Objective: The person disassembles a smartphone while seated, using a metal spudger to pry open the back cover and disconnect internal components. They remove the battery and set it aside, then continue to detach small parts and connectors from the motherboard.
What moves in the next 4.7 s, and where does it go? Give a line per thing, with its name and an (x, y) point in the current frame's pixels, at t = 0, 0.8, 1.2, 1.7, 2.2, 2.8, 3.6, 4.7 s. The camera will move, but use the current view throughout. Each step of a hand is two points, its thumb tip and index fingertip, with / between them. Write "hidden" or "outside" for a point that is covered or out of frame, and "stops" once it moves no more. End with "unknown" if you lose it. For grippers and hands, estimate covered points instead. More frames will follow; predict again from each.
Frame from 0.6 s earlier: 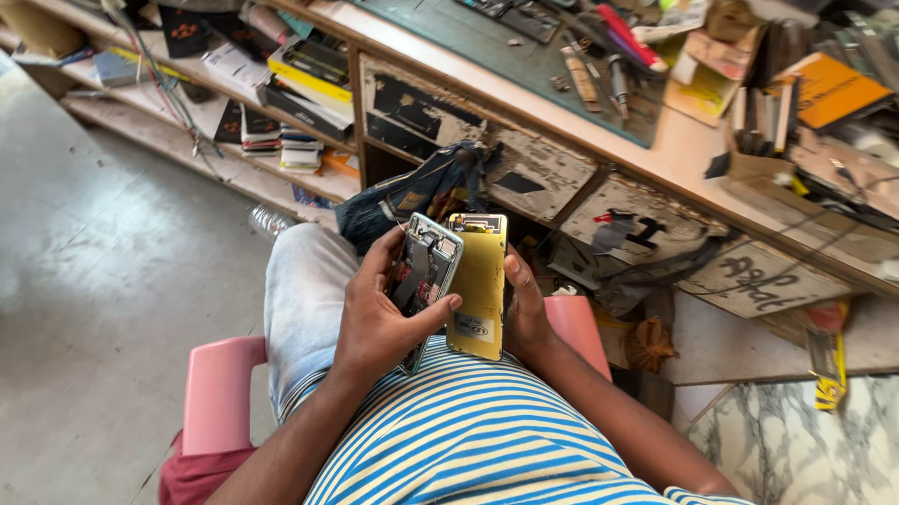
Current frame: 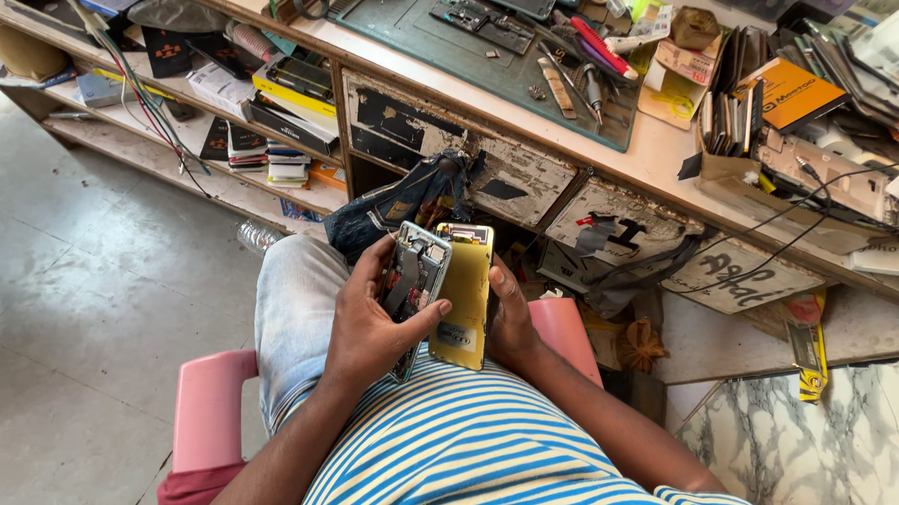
opened smartphone body with exposed internals: (414, 290) (398, 289) (397, 288) (400, 286) (395, 287) (386, 297) (383, 298) (388, 279)
yellow-backed phone panel: (462, 295) (447, 293) (447, 291) (454, 293) (451, 293) (443, 295) (441, 293) (584, 191)
thin cream-colored spudger: hidden hidden hidden hidden hidden (504, 297) (496, 295) (627, 217)
left hand: (444, 307)/(403, 235) (428, 305)/(385, 240) (427, 311)/(380, 242) (429, 316)/(382, 240) (424, 308)/(382, 240) (413, 303)/(381, 244) (408, 300)/(379, 247) (417, 286)/(387, 233)
right hand: (499, 267)/(455, 247) (482, 272)/(449, 252) (480, 276)/(450, 248) (486, 279)/(456, 256) (476, 260)/(446, 261) (470, 267)/(444, 260) (465, 271)/(448, 267) (596, 203)/(625, 154)

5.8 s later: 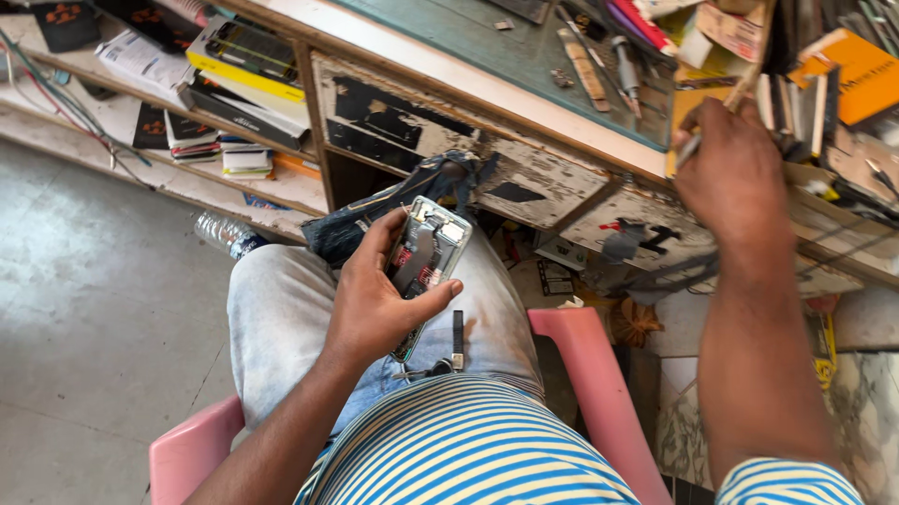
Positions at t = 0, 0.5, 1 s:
thin cream-colored spudger: (707, 126) (722, 117) (712, 161)
left hand: (457, 285)/(408, 210) (440, 297)/(402, 212) (426, 294)/(391, 217)
right hand: (681, 133)/(698, 124) (690, 121)/(707, 91) (686, 138)/(701, 124)

